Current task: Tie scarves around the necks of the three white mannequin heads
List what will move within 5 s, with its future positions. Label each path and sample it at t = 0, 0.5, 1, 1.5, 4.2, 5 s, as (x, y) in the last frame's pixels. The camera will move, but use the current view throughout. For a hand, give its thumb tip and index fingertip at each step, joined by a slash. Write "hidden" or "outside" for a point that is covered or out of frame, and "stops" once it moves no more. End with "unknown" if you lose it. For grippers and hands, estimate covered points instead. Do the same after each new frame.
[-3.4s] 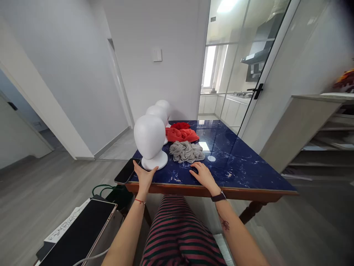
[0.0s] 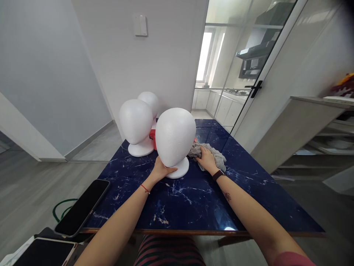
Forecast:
gray scarf: (210, 156) (209, 157) (210, 157) (211, 158) (187, 177) (186, 197)
left hand: (177, 168)/(170, 153) (178, 168)/(167, 152) (179, 170)/(168, 153) (182, 168)/(171, 150) (105, 165)/(107, 160) (115, 193)/(107, 185)
right hand: (197, 156)/(198, 149) (197, 156)/(198, 149) (197, 156)/(198, 149) (196, 156)/(197, 148) (264, 167)/(255, 156) (248, 167)/(243, 160)

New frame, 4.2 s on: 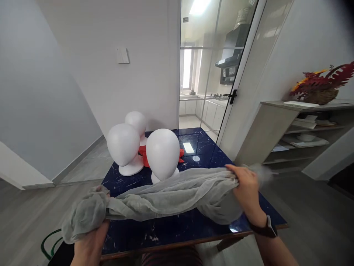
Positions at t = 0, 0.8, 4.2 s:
gray scarf: (169, 197) (177, 210) (191, 173)
left hand: (96, 196)/(98, 190) (107, 219)/(100, 212) (149, 180)/(154, 178)

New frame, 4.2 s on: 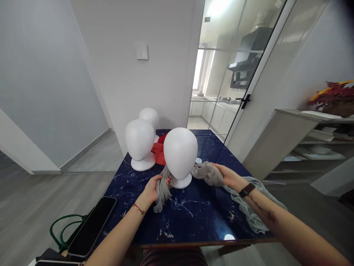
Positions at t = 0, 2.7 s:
gray scarf: (207, 174) (206, 141)

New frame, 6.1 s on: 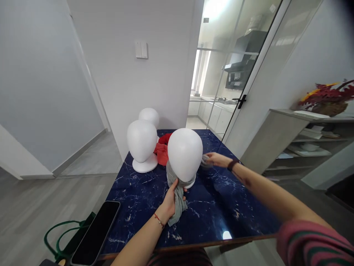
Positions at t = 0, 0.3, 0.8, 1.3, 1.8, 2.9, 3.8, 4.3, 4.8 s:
gray scarf: (177, 191) (196, 180) (194, 200) (186, 207) (181, 198) (185, 197) (181, 198) (185, 197) (181, 197)
left hand: (178, 179)/(184, 187) (178, 180)/(185, 187) (186, 193)/(185, 190) unknown
right hand: (204, 160)/(203, 161) (224, 195)/(218, 191) (196, 226)/(190, 216) (188, 213)/(183, 212) (185, 218)/(179, 210) (201, 202)/(195, 196) (184, 224)/(177, 216) (181, 221)/(177, 216) (185, 202)/(183, 186)

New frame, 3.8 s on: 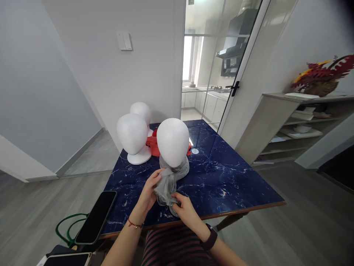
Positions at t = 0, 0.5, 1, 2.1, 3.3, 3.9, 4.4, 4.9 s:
gray scarf: (170, 183) (174, 182) (171, 183) (169, 180) (167, 174) (166, 176) stops
left hand: (162, 178)/(166, 171) (167, 185)/(174, 176) (166, 184)/(171, 175) (165, 183)/(166, 173) (158, 175)/(158, 172) (159, 173)/(164, 174) (159, 176)/(162, 172) (170, 185)/(170, 180)
right hand: (174, 205)/(167, 199) (170, 202)/(166, 198) (175, 187)/(173, 173) (170, 184)/(167, 178) (166, 182)/(165, 178) (170, 175)/(168, 170) (169, 182)/(168, 174) (174, 177)/(173, 171)

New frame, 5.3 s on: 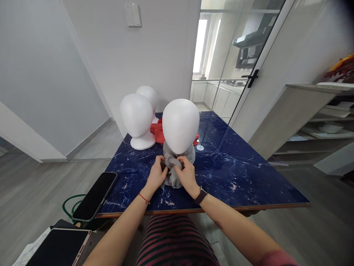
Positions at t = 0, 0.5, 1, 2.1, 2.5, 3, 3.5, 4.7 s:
gray scarf: (174, 164) (175, 162) (176, 160) (171, 161) (177, 160) (174, 160) (171, 165) (174, 178)
right hand: (177, 165)/(176, 161) (183, 160)/(183, 157) (170, 172)/(165, 169) (170, 172)/(163, 167) (192, 161)/(187, 163) (175, 170)/(170, 173) (172, 165)/(175, 168) (198, 142)/(197, 143)

